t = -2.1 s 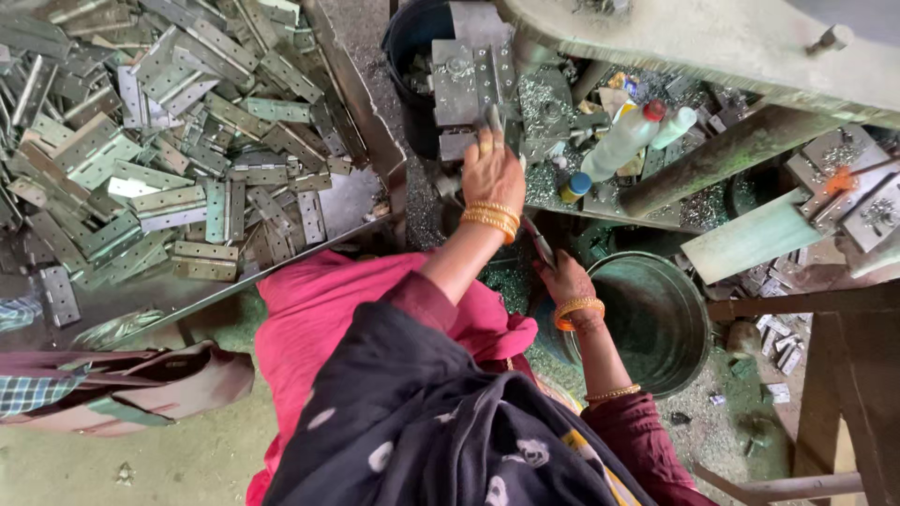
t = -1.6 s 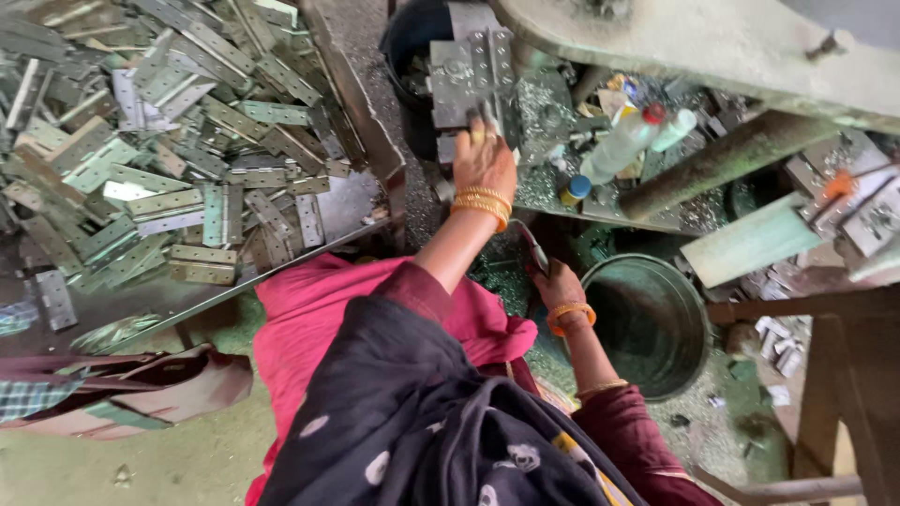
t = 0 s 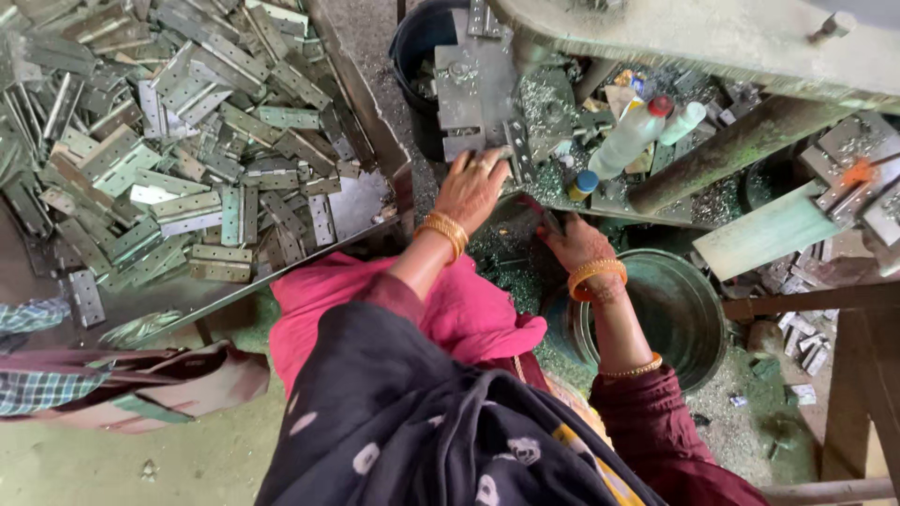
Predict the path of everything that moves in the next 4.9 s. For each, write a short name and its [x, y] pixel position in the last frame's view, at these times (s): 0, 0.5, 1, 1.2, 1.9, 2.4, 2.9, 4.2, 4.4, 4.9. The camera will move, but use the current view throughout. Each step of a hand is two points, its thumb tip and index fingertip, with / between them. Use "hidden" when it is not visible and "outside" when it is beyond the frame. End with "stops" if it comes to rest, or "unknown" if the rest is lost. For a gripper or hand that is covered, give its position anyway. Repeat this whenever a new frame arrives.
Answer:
bent metal lever handle: [546, 216] [542, 222] [539, 235] [539, 224] [537, 228] [526, 237] [525, 232] [553, 202] [553, 202] [549, 221]
steel butt hinge: [509, 152] [498, 147] [495, 113] [489, 102] [490, 79] [491, 66] stops
steel butt hinge: [321, 219] [321, 219] [321, 219] [321, 219] [321, 219] [321, 219] [326, 208] [486, 194] [493, 128] [496, 117]
left hand: [493, 171]/[504, 150] [511, 159]/[495, 141] [506, 147]/[494, 137] [508, 134]/[492, 118] [491, 122]/[487, 110] [445, 153]/[438, 133] [333, 206]/[329, 201] [475, 177]/[472, 172] [491, 138]/[480, 113] [505, 143]/[495, 140]
right hand: [540, 230]/[559, 214] [535, 238]/[555, 229] [541, 249]/[554, 252] [541, 249]/[553, 251] [542, 250]/[556, 254] [545, 251]/[557, 254] [545, 252]/[556, 253] [503, 201]/[504, 180] [538, 189]/[561, 145] [542, 250]/[563, 244]

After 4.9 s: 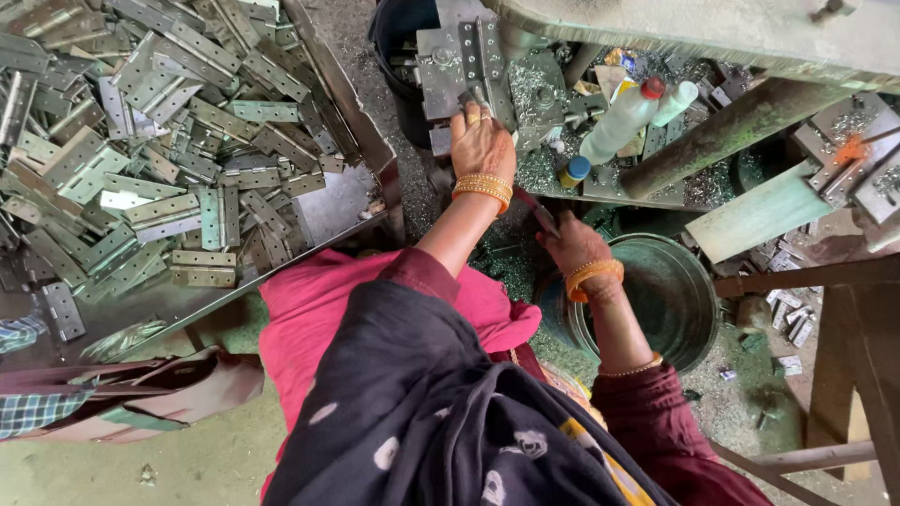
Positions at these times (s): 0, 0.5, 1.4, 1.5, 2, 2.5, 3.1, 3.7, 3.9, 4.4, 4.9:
bent metal lever handle: [541, 215] [539, 240] [543, 236] [543, 230] [540, 227] [542, 222] [538, 237] [541, 238] [540, 230] [541, 221] [535, 237]
steel butt hinge: [488, 108] [488, 90] [482, 60] [473, 60] [481, 110] [496, 108] [488, 106] [492, 98] [486, 93] [474, 70] hidden
left hand: [498, 134]/[487, 132] [502, 121]/[488, 113] [486, 110]/[484, 91] [486, 115]/[483, 102] [486, 136]/[470, 115] [512, 129]/[499, 125] [495, 139]/[486, 133] [494, 128]/[489, 124] [496, 123]/[488, 128] [486, 119]/[481, 114] [411, 167]/[396, 147]
right hand: [538, 242]/[558, 236] [542, 248]/[556, 247] [534, 253]/[551, 257] [533, 252]/[549, 257] [535, 236]/[554, 234] [535, 229]/[549, 215] [530, 254]/[547, 257] [538, 253]/[551, 260] [538, 242]/[555, 248] [540, 247]/[556, 247] [537, 249]/[553, 255]

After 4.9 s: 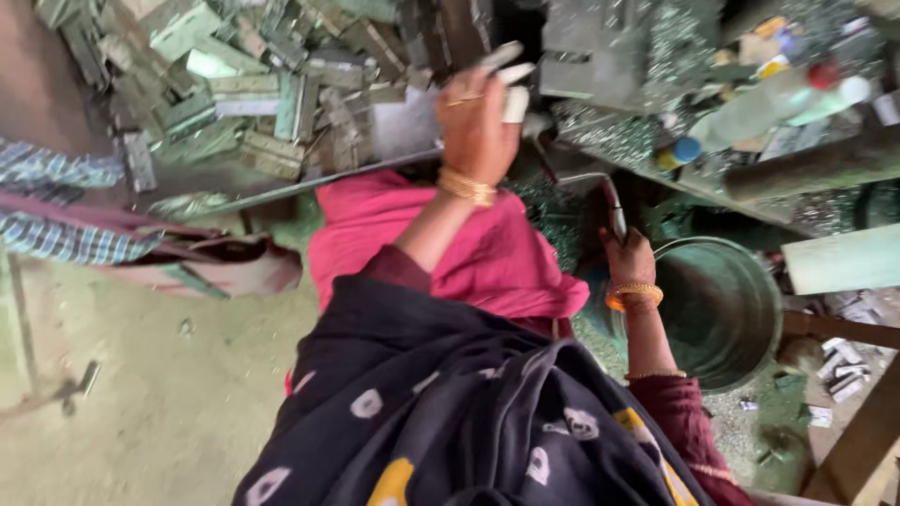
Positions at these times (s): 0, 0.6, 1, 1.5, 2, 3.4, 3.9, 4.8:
bent metal lever handle: [616, 214] [629, 221] [677, 170] [677, 170] [677, 170] [621, 218] [623, 209] [630, 204]
steel butt hinge: [342, 119] [358, 122] [365, 126] [473, 167] [578, 176] [630, 58] [638, 24] outside
left hand: [510, 102]/[502, 74] [364, 125]/[349, 120] [358, 145]/[354, 134] [451, 178]/[461, 155] [549, 193]/[542, 170] [632, 84]/[618, 70] [623, 96]/[616, 77] [611, 67]/[612, 48]
right hand: [611, 227]/[624, 238] [620, 243]/[637, 247] [619, 287]/[624, 259] [669, 353]/[659, 351] [557, 220]/[583, 176] [616, 228]/[634, 235] [617, 226]/[631, 234] [617, 233]/[624, 240]

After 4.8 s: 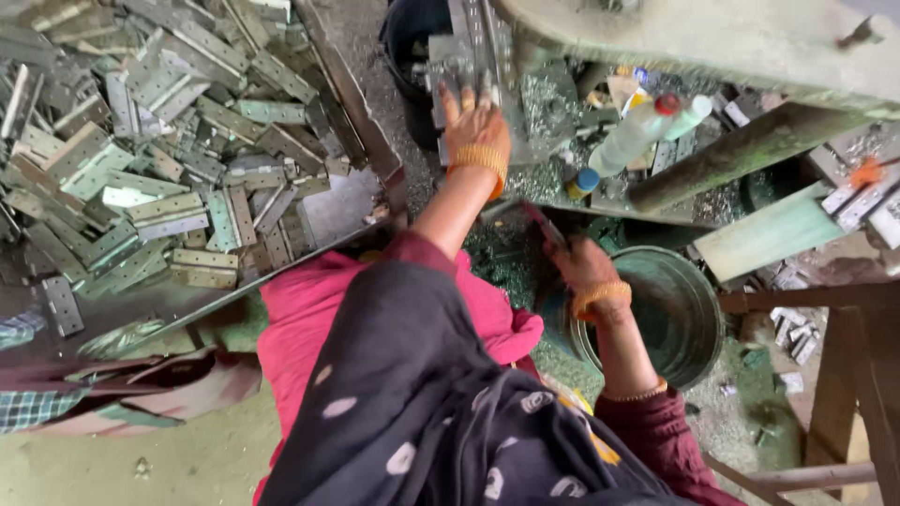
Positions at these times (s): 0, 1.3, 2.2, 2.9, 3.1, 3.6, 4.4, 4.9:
steel butt hinge: [485, 56] [490, 118] [485, 92] [472, 68] [483, 58] stops
steel butt hinge: [274, 209] [274, 209] [274, 209] [274, 209] [274, 209] [283, 194] [481, 136] [497, 115]
left hand: [492, 122]/[491, 106] [501, 151]/[489, 146] [489, 129]/[482, 124] [495, 114]/[489, 96] [428, 160]/[424, 134] [305, 193]/[296, 185] [501, 154]/[499, 128] [513, 142]/[497, 130]
right hand: [544, 258]/[553, 262] [544, 237]/[559, 222] [539, 260]/[556, 264] [537, 267]/[551, 269] [545, 257]/[557, 255] [543, 257]/[557, 257] [549, 262]/[562, 253] [548, 253]/[566, 251]

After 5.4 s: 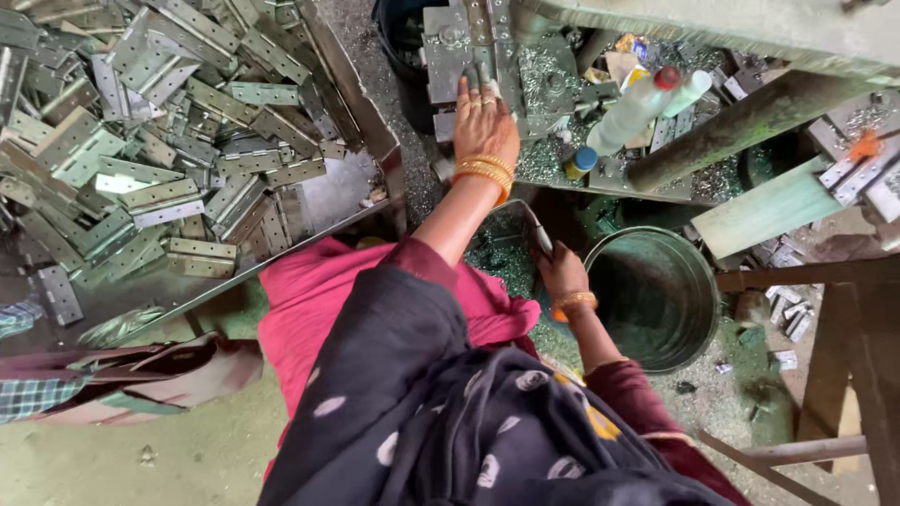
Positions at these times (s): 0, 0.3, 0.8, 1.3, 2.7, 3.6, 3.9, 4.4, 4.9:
bent metal lever handle: [540, 236] [546, 220] [541, 246] [562, 219] [546, 228] [553, 213] [542, 222] [564, 228] [564, 230]
steel butt hinge: [495, 77] [494, 80] [490, 49] [517, 139] [497, 103] [498, 52] [478, 33] [503, 52] [503, 52]
steel butt hinge: [233, 201] [233, 201] [233, 201] [233, 201] [233, 201] [233, 201] [233, 201] [255, 198] [267, 193]
left hand: [508, 118]/[493, 93] [497, 115]/[485, 95] [496, 101]/[488, 82] [511, 150]/[519, 138] [514, 127]/[504, 112] [503, 108]/[497, 93] [500, 98]/[497, 82] [302, 198]/[253, 182] [269, 208]/[250, 203]
right hand: [539, 252]/[550, 250] [539, 252]/[554, 253] [543, 255]/[557, 251] [578, 200]/[599, 186] [547, 230]/[558, 242] [550, 240]/[555, 239] [540, 243]/[554, 249] [558, 250]/[572, 255] [553, 247]/[568, 252]

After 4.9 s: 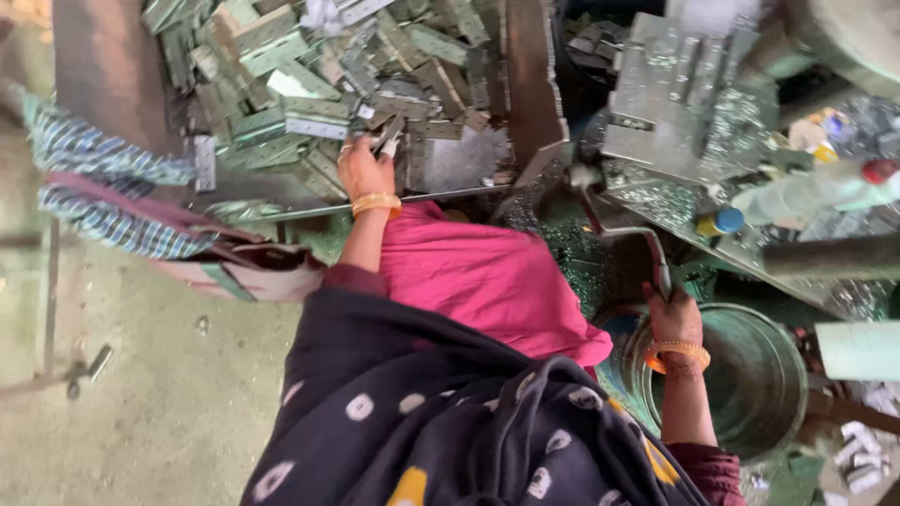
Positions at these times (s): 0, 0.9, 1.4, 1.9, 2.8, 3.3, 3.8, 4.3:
bent metal lever handle: [660, 267] [666, 248] [659, 256] [653, 258] [641, 268] [705, 264] [675, 240] [645, 265]
steel butt hinge: [384, 138] [664, 138] [662, 124] [671, 95] [686, 58] [676, 161] [668, 143] [673, 110]
left hand: [380, 152]/[365, 142] [661, 172]/[646, 148] [655, 158]/[641, 145] [653, 134]/[646, 119] [662, 110]/[656, 99] [658, 178]/[676, 168] [665, 174]/[650, 152] [662, 145]/[654, 134]
right hand: [641, 280]/[654, 290] [655, 265]/[680, 274] [647, 276]/[662, 287] [641, 286]/[658, 290] [639, 279]/[650, 287] [730, 254]/[759, 244] [659, 256]/[690, 248] [636, 272]/[648, 276]

